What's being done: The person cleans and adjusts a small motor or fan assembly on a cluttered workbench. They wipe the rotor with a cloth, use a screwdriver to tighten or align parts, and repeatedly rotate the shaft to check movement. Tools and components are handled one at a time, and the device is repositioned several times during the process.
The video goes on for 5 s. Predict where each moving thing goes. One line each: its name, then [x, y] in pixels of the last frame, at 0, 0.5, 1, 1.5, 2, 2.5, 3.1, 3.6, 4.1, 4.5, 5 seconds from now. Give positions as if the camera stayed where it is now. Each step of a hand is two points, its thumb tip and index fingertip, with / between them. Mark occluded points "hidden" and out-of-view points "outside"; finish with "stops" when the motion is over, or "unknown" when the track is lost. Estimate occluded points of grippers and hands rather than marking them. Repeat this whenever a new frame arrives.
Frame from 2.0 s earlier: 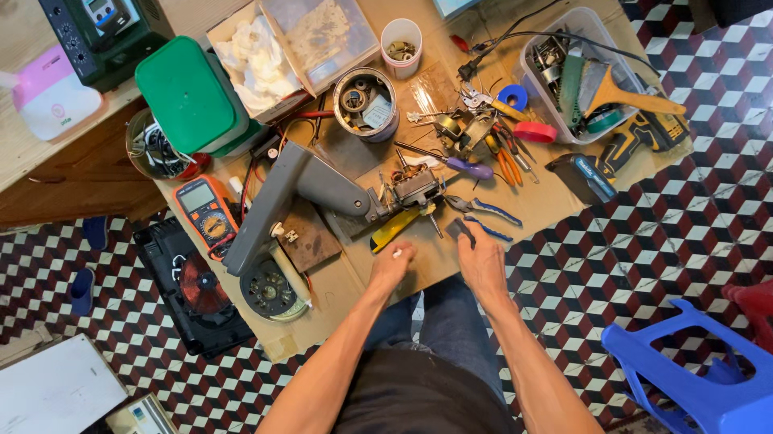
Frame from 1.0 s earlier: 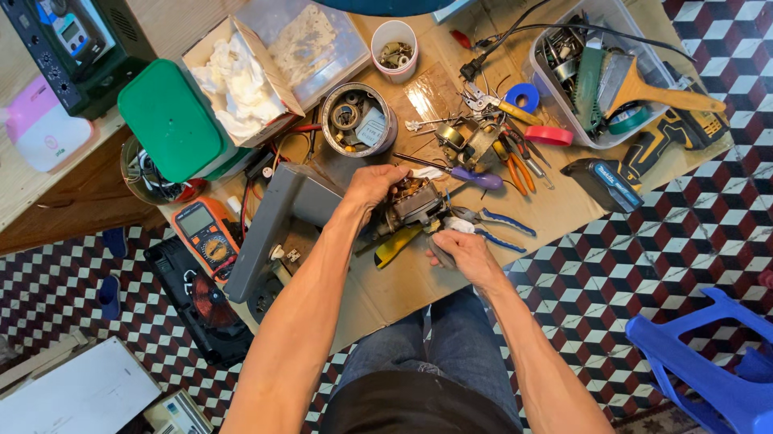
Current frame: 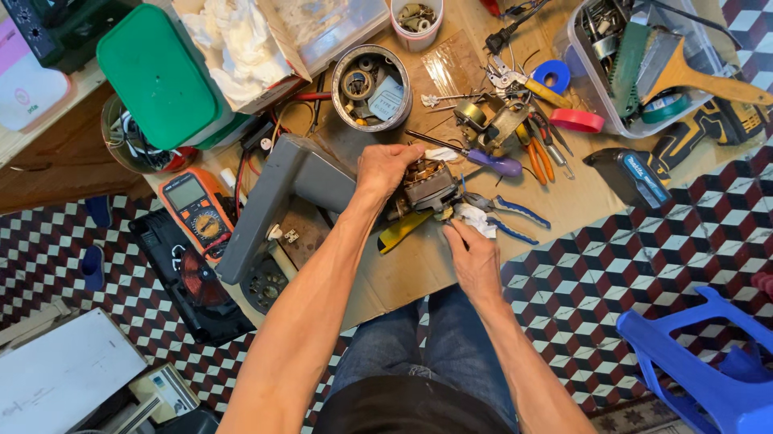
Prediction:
small gray piece of sandpaper: [452, 233] hidden hidden hidden hidden [455, 244] [455, 246] [453, 230] [463, 245] [457, 247] [451, 249]
right hand: [448, 230]/[454, 222] [449, 224]/[451, 224] [450, 224]/[451, 226] [454, 227]/[457, 229] [456, 235]/[459, 227] [455, 229]/[442, 240] [452, 230]/[443, 243] [454, 236]/[459, 227] [458, 227]/[447, 236] [447, 233]/[449, 236] [449, 234]/[448, 244]

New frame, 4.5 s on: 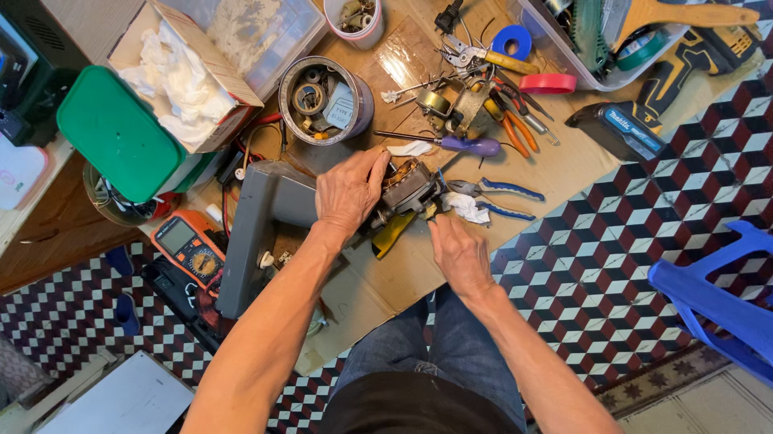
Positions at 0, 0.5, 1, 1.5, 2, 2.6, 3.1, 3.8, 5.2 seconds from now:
small gray piece of sandpaper: [447, 240] [443, 242] [449, 239] [450, 232] [440, 232] [444, 245] [437, 248] [438, 248] [431, 241]
right hand: [433, 228]/[437, 230] [437, 228]/[439, 238] [445, 215]/[432, 229] [447, 221]/[435, 226] [440, 230]/[436, 229] [444, 229]/[437, 228] [434, 233]/[436, 233] [432, 231]/[436, 234] [427, 226]/[431, 230]

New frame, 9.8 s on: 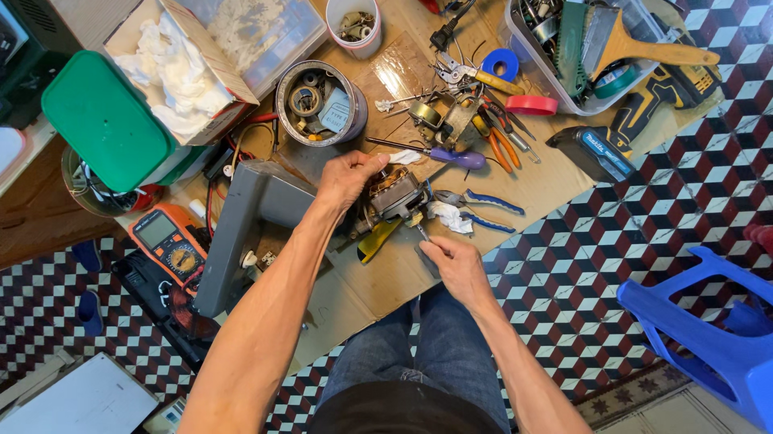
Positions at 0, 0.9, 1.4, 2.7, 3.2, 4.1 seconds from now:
right hand: [425, 245]/[424, 241] [421, 239]/[422, 233] [428, 235]/[415, 244] [420, 241]/[427, 235] [416, 235]/[413, 237] [418, 229]/[409, 232]

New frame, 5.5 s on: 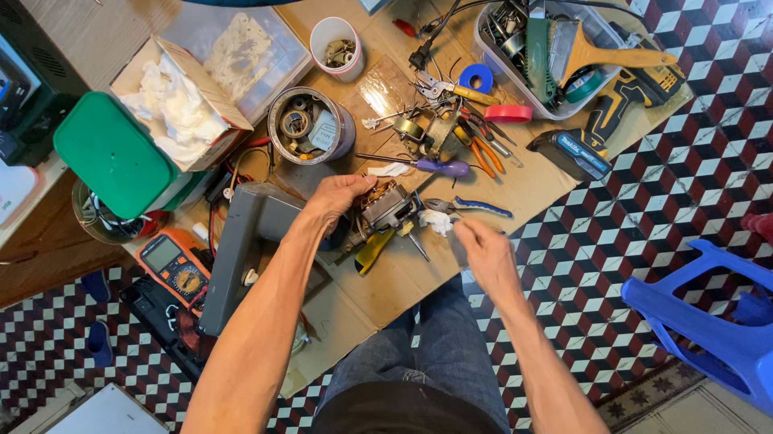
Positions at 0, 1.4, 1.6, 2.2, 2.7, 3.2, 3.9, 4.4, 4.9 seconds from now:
gray fan stand with exposed motor: [281, 219] [290, 227] [292, 236] [292, 240] [296, 238] [297, 237] [299, 235] [306, 264] [311, 227]
left hand: [374, 179]/[373, 191] [358, 164]/[371, 171] [358, 167]/[370, 172] [367, 172]/[368, 171] [379, 221]/[345, 186] [387, 221]/[356, 182] [390, 219]/[362, 179] [381, 241]/[346, 209] [351, 262]/[397, 252]
right hand: [458, 225]/[459, 222] [427, 226]/[413, 240] [431, 221]/[419, 240] [426, 217]/[416, 236] [416, 232]/[422, 223] [415, 228]/[417, 220] [423, 215]/[408, 232] [441, 231]/[431, 243] [433, 192]/[443, 188]

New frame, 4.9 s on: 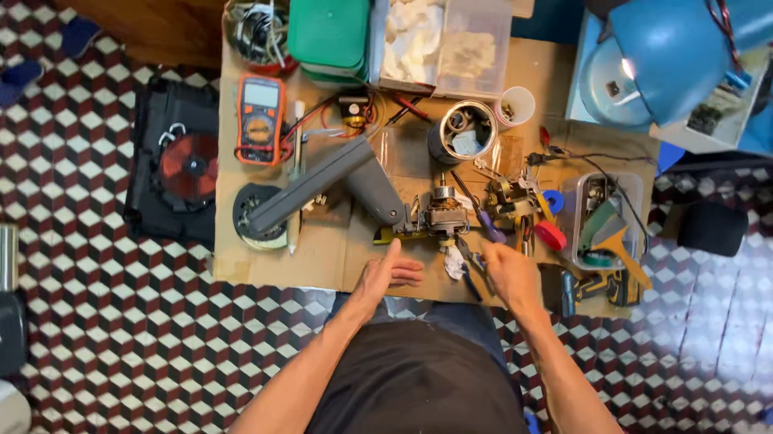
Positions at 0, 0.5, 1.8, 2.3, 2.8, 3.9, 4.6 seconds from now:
gray fan stand with exposed motor: [372, 188] [372, 188] [379, 194] [374, 207] [382, 201] [350, 144] [345, 197]
crumpled white tissue: [453, 260] [450, 264] hidden hidden hidden hidden [370, 264]
left hand: [396, 241]/[420, 262] [429, 271]/[443, 263] [415, 207]/[392, 229] [411, 224]/[393, 237] [419, 220]/[406, 214] [380, 193]/[373, 183] [373, 234]/[369, 219]
right hand: [483, 246]/[483, 249] [458, 268]/[458, 268] [435, 215]/[455, 216] [431, 239]/[448, 218] [439, 252]/[446, 231] [419, 238]/[438, 183] [413, 271]/[426, 219]

